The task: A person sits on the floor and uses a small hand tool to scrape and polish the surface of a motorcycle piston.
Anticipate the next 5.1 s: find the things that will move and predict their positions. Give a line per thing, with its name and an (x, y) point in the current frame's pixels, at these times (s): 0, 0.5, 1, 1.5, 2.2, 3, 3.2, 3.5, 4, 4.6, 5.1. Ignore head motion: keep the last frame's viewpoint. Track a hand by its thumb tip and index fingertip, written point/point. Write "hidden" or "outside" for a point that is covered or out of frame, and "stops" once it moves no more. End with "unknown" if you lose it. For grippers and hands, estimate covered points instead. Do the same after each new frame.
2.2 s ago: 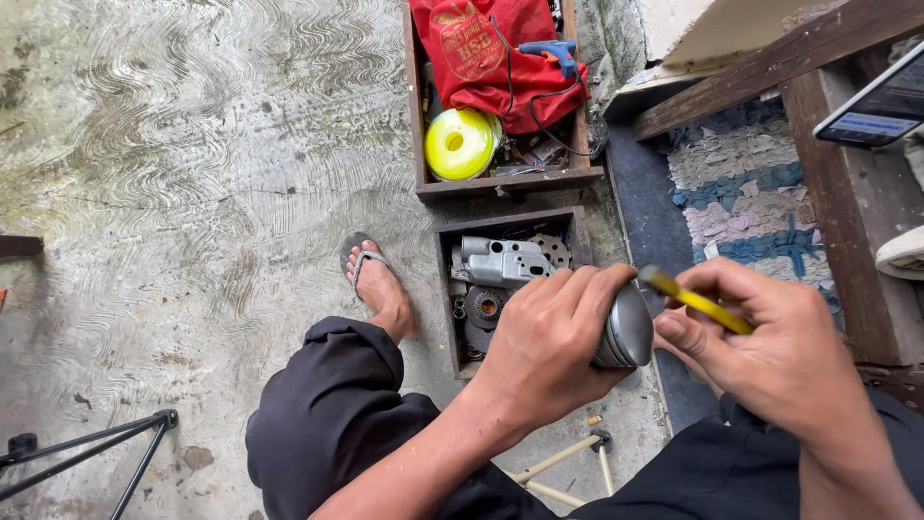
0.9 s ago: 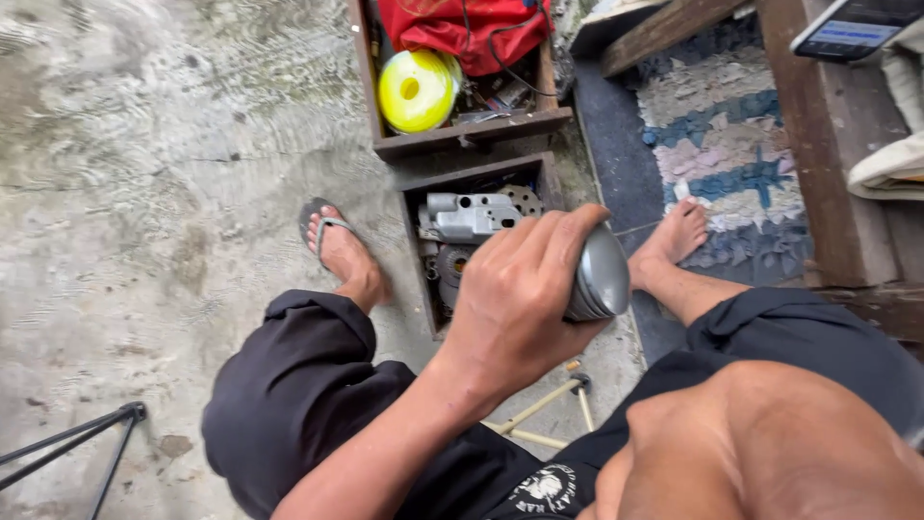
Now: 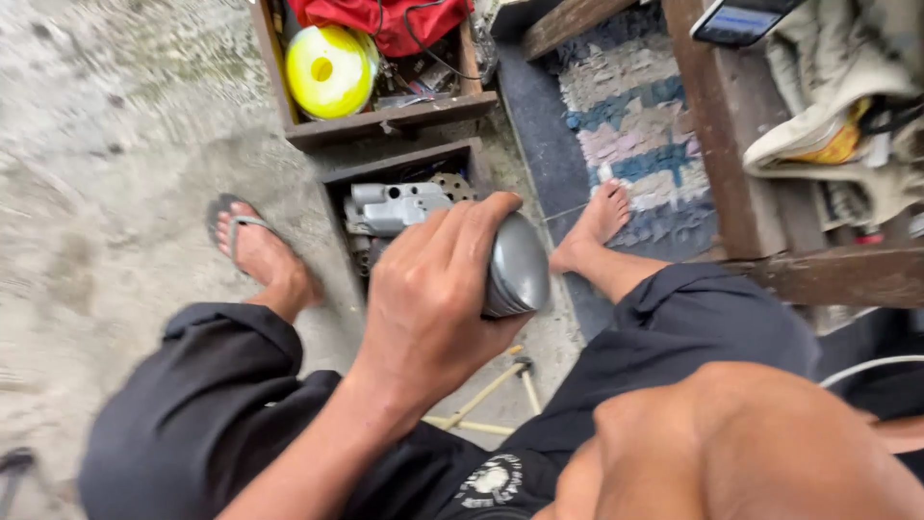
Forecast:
grey metal piston: (514, 267) (511, 257) (492, 238) (527, 274) (527, 276) (523, 281) (521, 294) stops
small yellow-handled wire brush: hidden (682, 345) (572, 287) (618, 261) (612, 287) (610, 296) (620, 265) (619, 269) (622, 257) (628, 276) (623, 260)
left hand: (521, 290)/(508, 196) (512, 295)/(513, 193) (520, 279)/(499, 182) (513, 286)/(532, 205) (509, 278)/(530, 208) (510, 286)/(526, 213) (509, 290)/(529, 216) (510, 285)/(529, 216) (507, 283)/(528, 218) (520, 272)/(532, 218) (516, 270)/(529, 218)
right hand: (590, 204)/(609, 189) (636, 247)/(611, 231) (524, 293)/(540, 292) (566, 278)/(579, 276) (561, 299)/(573, 296) (560, 304)/(577, 317) (569, 283)/(593, 288) (572, 286)/(585, 288) (576, 275)/(590, 282) (582, 297)/(601, 298) (582, 287)/(606, 301)

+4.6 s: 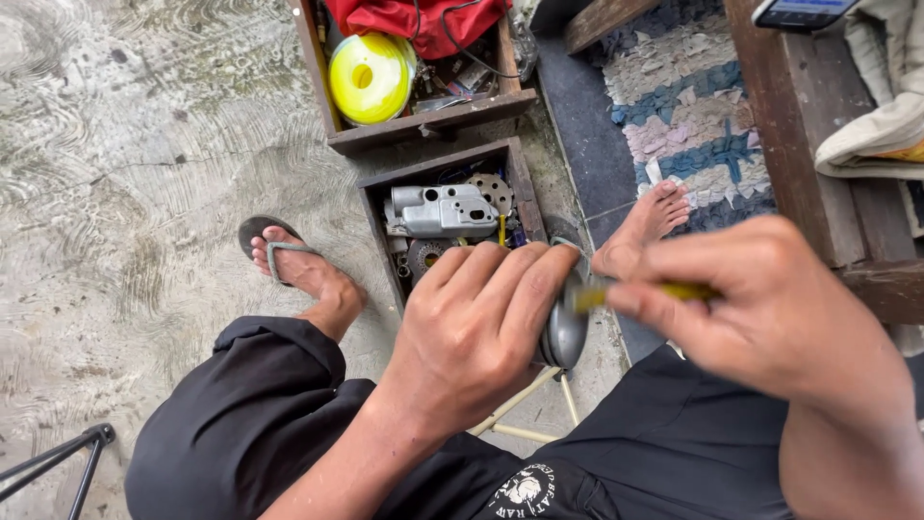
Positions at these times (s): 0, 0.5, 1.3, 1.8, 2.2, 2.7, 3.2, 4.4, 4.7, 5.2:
grey metal piston: (562, 322) (559, 320) (546, 293) (530, 283) (545, 288) (547, 290) (548, 292) (529, 287) stops
small yellow-handled wire brush: (673, 292) (667, 273) (674, 275) (674, 259) (698, 105) (705, 48) (735, 21) (763, 4) (745, 17) (728, 30)
left hand: (552, 293)/(564, 237) (548, 290)/(560, 236) (549, 306)/(544, 219) (558, 308)/(533, 216) (567, 316)/(544, 219) (571, 310)/(546, 218) (571, 314)/(548, 222) (570, 314)/(526, 214) stops
right hand: (622, 315)/(643, 315) (621, 304)/(649, 318) (628, 307)/(643, 308) (626, 274)/(631, 275) (663, 102)/(690, 122) (681, 29)/(697, 76) outside/(713, 52) outside/(746, 21) outside/(730, 47) (699, 2)/(710, 68)

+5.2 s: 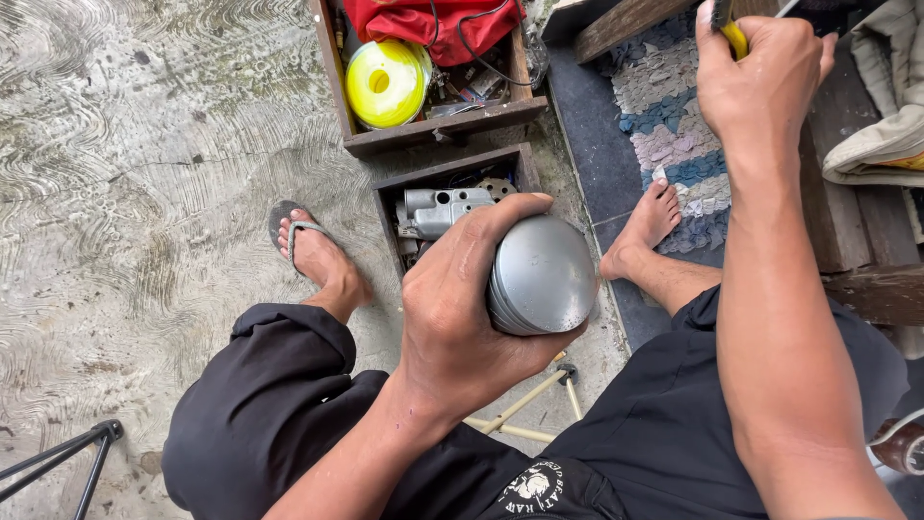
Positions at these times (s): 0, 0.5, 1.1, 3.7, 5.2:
grey metal piston: (541, 276) (544, 278) (541, 279) (538, 273) (563, 293)
small yellow-handled wire brush: (735, 38) (733, 37) (750, 22) (768, 14) (661, 282)
left hand: (578, 306)/(539, 204) (578, 307)/(542, 205) (577, 307)/(540, 207) (569, 298)/(539, 203) (559, 303)/(571, 223)
right hand: (706, 10)/(716, 74) (708, 6)/(722, 78) outside/(738, 52) outside/(722, 34) (607, 292)/(666, 312)

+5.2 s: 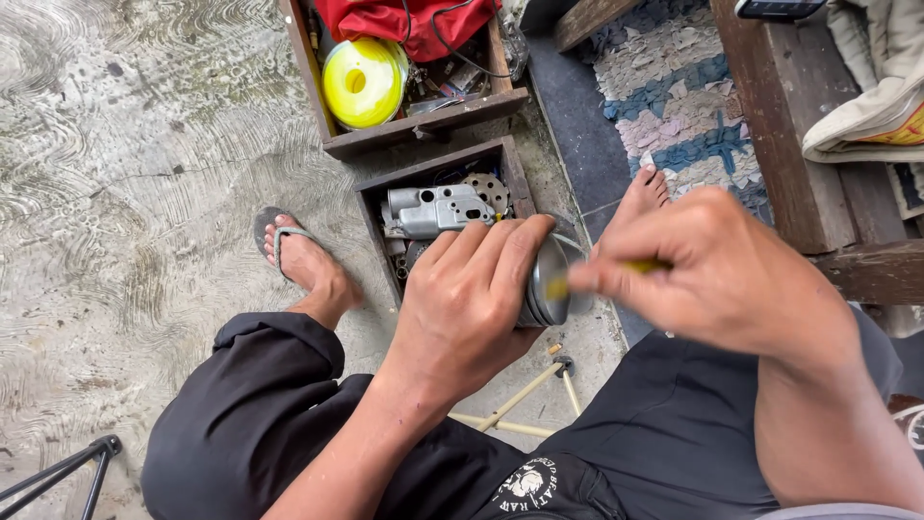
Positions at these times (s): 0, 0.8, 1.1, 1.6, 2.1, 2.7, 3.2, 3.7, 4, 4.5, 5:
grey metal piston: (541, 285) (550, 291) (550, 294) (552, 301) (552, 294) (549, 293) (554, 290) (551, 291) (543, 280) (516, 268) (528, 267)
small yellow-handled wire brush: (637, 269) (648, 251) (648, 256) (654, 253) (655, 285) (653, 283) (653, 294) (654, 288) (641, 297) (651, 269) (643, 278)
left hand: (539, 295)/(544, 215) (536, 292)/(548, 216) (539, 291)/(547, 220) (537, 291)/(547, 220) (539, 275)/(548, 221) (538, 279)/(547, 217) (541, 280)/(547, 216) (547, 284)/(546, 217) (552, 297)/(538, 208) (555, 291)/(514, 199) (557, 286)/(520, 196)
right hand: (584, 282)/(644, 299) (594, 277)/(604, 285) (595, 282)/(614, 290) (596, 278)/(634, 285) (613, 301)/(627, 310) (608, 298)/(632, 309) (614, 309)/(630, 314) (609, 304)/(637, 315) (598, 309)/(628, 322) (602, 297)/(614, 291) (597, 294)/(627, 305)

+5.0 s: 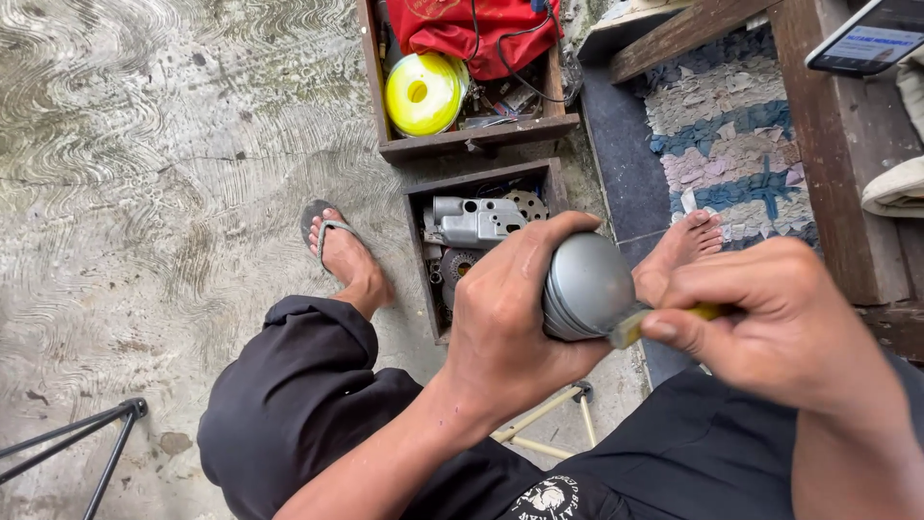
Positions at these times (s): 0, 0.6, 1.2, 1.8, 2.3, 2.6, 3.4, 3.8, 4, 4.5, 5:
grey metal piston: (585, 287) (569, 271) (574, 271) (563, 271) (571, 274) (559, 266) (589, 290) (573, 272) (558, 259) (578, 276) (561, 268)
small yellow-handled wire brush: (696, 312) (678, 309) (687, 280) (670, 305) (678, 303) (665, 300) (671, 285) (659, 299) (662, 300) (671, 295) (671, 285)
left hand: (609, 310)/(587, 218) (604, 295)/(564, 205) (595, 287)/(566, 203) (590, 290)/(550, 202) (592, 294)/(558, 205) (583, 287)/(545, 199) (573, 266)/(563, 211) (568, 296)/(548, 206) (558, 291)/(541, 197) (574, 296)/(558, 208) (575, 290)/(542, 206)
right hand: (647, 322)/(676, 337) (622, 328)/(650, 332) (632, 298)/(647, 306) (620, 292)/(655, 329) (623, 293)/(643, 317) (614, 302)/(629, 328) (618, 275)/(647, 304) (612, 290)/(650, 319) (619, 295)/(653, 319) (619, 292)/(640, 315) (617, 287)/(659, 323)

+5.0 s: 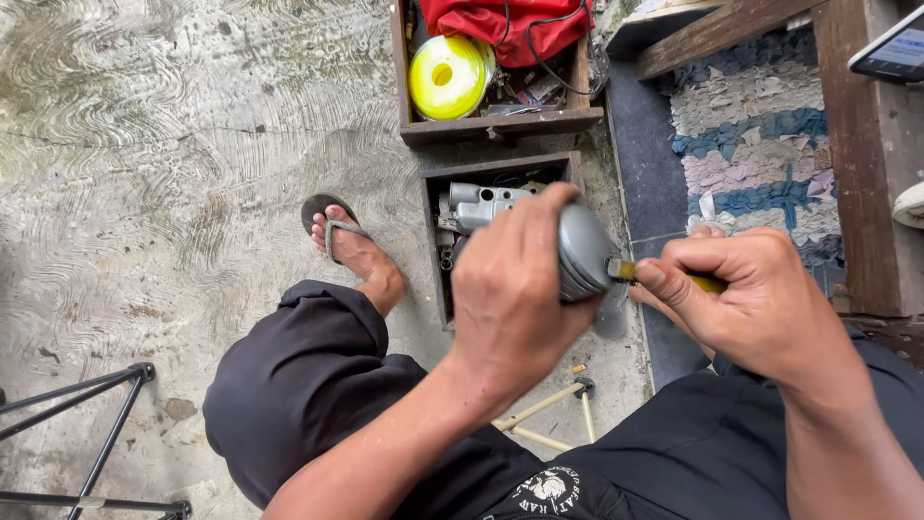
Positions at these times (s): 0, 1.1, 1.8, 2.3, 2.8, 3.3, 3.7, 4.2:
right hand: (635, 279)/(675, 317) (630, 274)/(666, 311) (630, 278)/(673, 317) (626, 277)/(669, 316) (622, 272)/(639, 305) (623, 273)/(637, 299) (623, 271)/(651, 305) (622, 270)/(658, 301)

